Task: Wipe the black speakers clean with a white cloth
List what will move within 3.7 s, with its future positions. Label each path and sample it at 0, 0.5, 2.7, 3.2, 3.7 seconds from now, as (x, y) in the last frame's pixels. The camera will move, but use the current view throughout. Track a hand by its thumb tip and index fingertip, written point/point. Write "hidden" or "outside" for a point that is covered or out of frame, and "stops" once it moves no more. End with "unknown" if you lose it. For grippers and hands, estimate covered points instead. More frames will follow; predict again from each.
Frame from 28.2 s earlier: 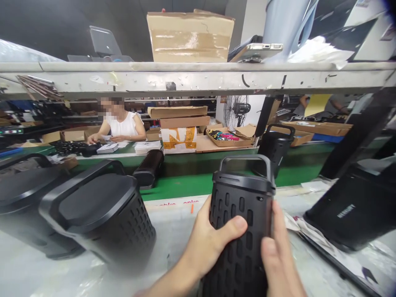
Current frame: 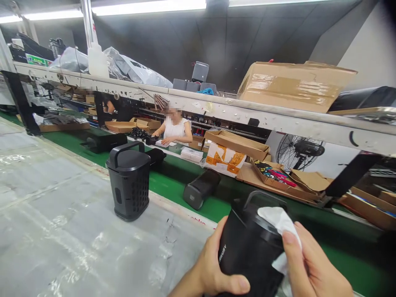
black speaker with carry handle: (251, 250) (274, 262) (227, 243) (228, 246) (228, 249)
white cloth: (282, 235) (283, 220) hidden hidden outside
left hand: (251, 293)/(238, 219) outside/(248, 227) (222, 227)/(218, 209) (223, 228)/(220, 210) (222, 225)/(219, 211)
right hand: (284, 241)/(277, 223) (298, 240)/(287, 260) unknown

